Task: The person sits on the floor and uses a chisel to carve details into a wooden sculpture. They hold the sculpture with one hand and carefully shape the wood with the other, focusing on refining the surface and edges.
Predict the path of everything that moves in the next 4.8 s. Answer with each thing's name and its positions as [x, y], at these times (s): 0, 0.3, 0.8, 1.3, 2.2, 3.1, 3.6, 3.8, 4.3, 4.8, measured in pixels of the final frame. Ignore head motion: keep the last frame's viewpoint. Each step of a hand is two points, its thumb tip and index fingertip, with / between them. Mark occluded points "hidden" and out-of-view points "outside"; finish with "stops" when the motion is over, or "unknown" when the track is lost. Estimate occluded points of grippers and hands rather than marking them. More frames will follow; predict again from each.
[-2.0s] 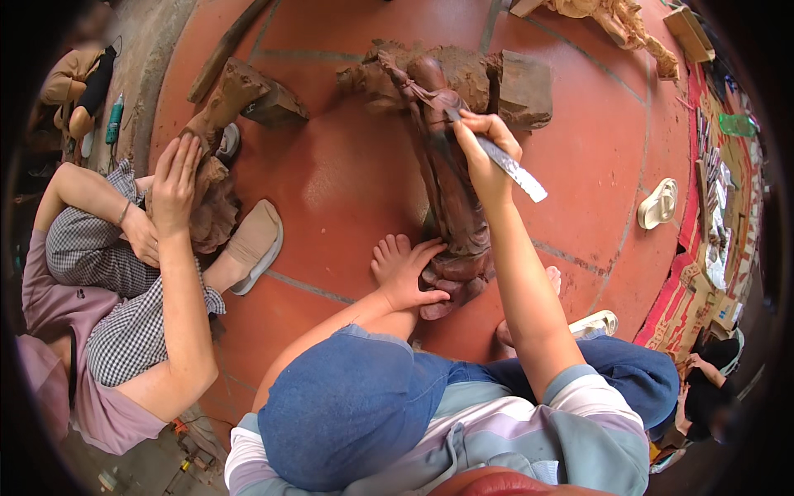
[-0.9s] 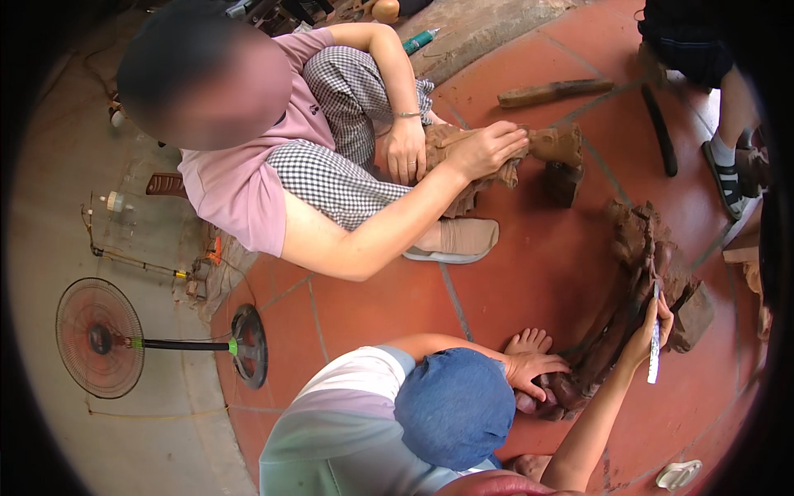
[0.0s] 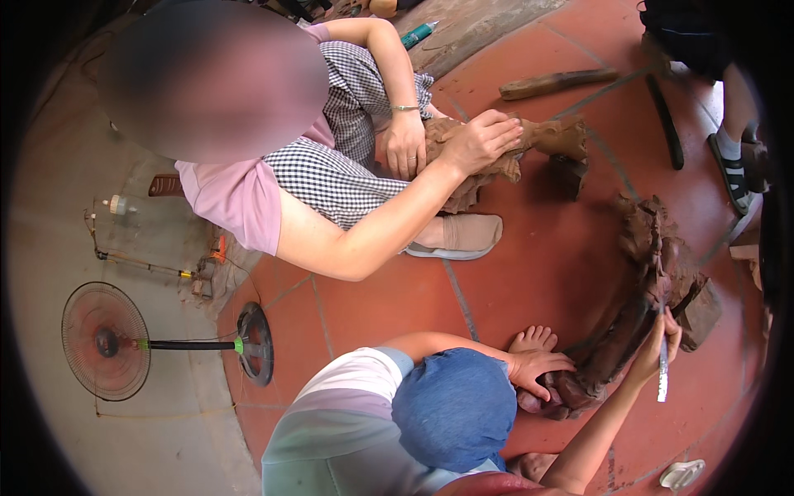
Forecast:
flat metal chisel: [663, 350] [710, 333] [671, 340] [657, 343] [653, 346] [652, 338] [657, 333] [652, 343] [652, 333] [652, 324]
right hand: [662, 317]/[659, 321] [715, 298]/[710, 296] [667, 308]/[664, 313] [658, 309]/[656, 311] [653, 312]/[656, 316] [651, 301]/[654, 305] [655, 299]/[657, 304] [650, 305]/[653, 309] [653, 297]/[657, 302] [650, 292]/[655, 293]

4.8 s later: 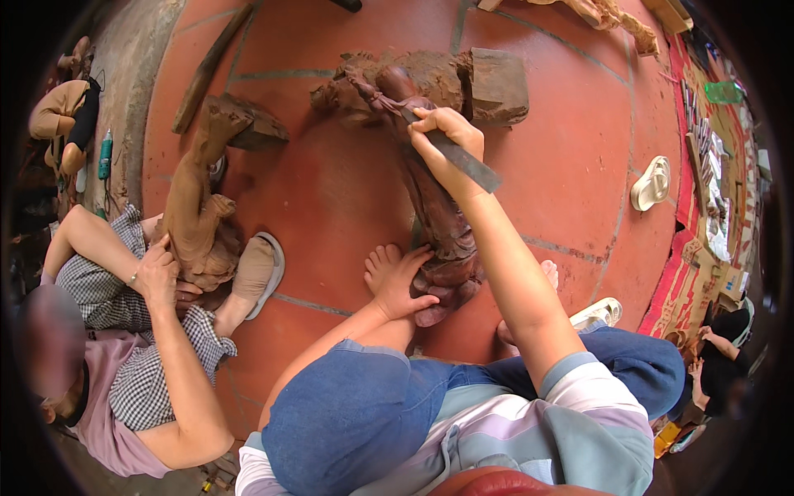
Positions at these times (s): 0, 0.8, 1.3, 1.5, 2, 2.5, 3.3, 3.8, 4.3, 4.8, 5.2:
flat metal chisel: [452, 150] [482, 156] [475, 150] [473, 134] [482, 137] [478, 142] [482, 137] [481, 126] [512, 112] [509, 98] [493, 82]
right hand: [417, 131]/[423, 127] [436, 133]/[442, 134] [434, 126]/[439, 126] [429, 117]/[435, 118] [434, 121]/[440, 122] [435, 125]/[441, 126] [437, 121]/[442, 123] [441, 115]/[445, 112] [477, 110]/[476, 104] [470, 96]/[470, 90] [450, 98]/[452, 91]

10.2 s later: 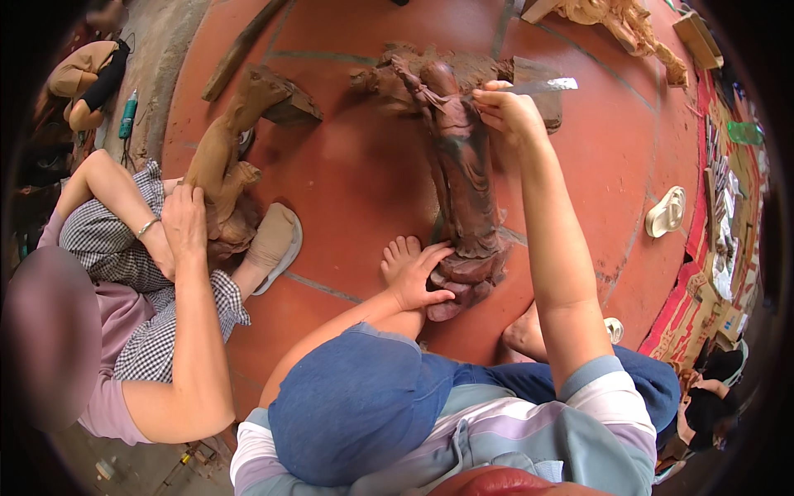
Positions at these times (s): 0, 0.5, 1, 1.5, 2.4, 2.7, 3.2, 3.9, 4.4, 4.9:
flat metal chisel: [525, 88] [519, 80] [525, 93] [527, 102] [527, 108] [526, 105] [533, 113] [533, 108] [527, 115] [513, 106]
right hand: [476, 92]/[485, 86] [474, 90]/[482, 83] [478, 96]/[489, 93] [476, 99]/[492, 98] [475, 100]/[491, 102] [472, 99]/[486, 102] [479, 104]/[490, 106] [474, 105]/[487, 107] [473, 105]/[486, 107] [463, 103]/[476, 102]

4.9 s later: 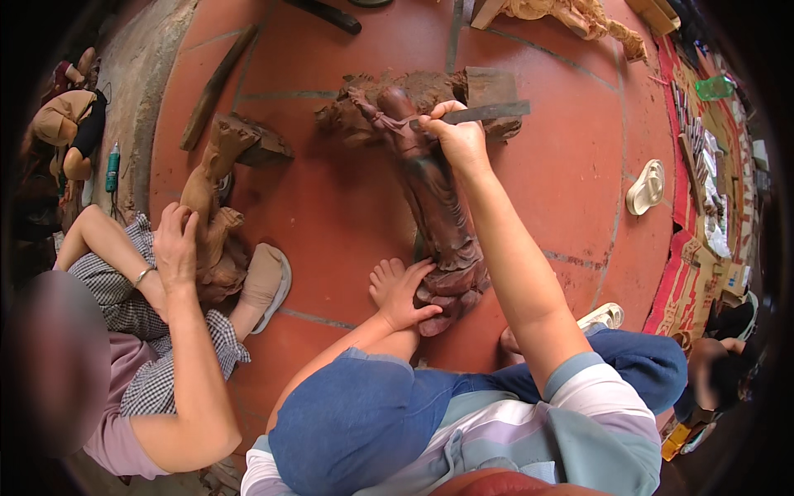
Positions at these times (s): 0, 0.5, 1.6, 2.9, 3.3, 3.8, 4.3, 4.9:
flat metal chisel: [473, 114] [488, 113] [483, 120] [484, 118] [482, 116] [512, 147] [485, 120] [637, 107]
right hand: [424, 120]/[436, 117] [431, 120]/[446, 116] [437, 122]/[452, 119] [439, 123]/[453, 121] [435, 121]/[448, 119] [468, 140]/[481, 138] [447, 144]/[457, 139] [601, 127]/[600, 121]

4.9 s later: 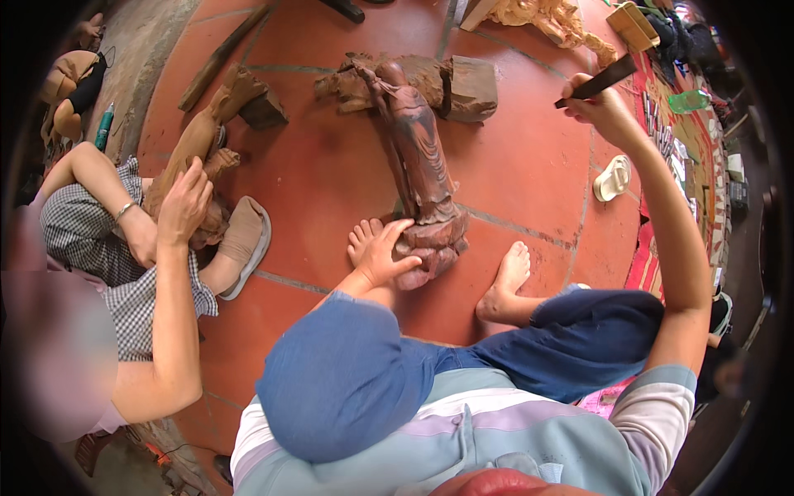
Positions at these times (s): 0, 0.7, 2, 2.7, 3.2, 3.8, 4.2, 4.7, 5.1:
flat metal chisel: [597, 83] [716, 148] [419, 248] [419, 242] [392, 239] [404, 241] [404, 236] [415, 247] [417, 236]
left hand: [420, 261]/[408, 221] [367, 257]/[381, 243] [402, 220]/[409, 200] [406, 218]/[412, 210] [407, 216]/[409, 202] [417, 209]/[421, 194] [416, 207]/[422, 194] [421, 204]/[427, 189] [426, 210]/[430, 195]
right hand: [566, 101]/[565, 95] [671, 137]/[669, 122] [415, 241]/[402, 259] [426, 244]/[414, 237] [365, 261]/[377, 258] [386, 252]/[385, 249] [389, 246]/[388, 246] [403, 254]/[401, 252] [400, 249]/[402, 250]

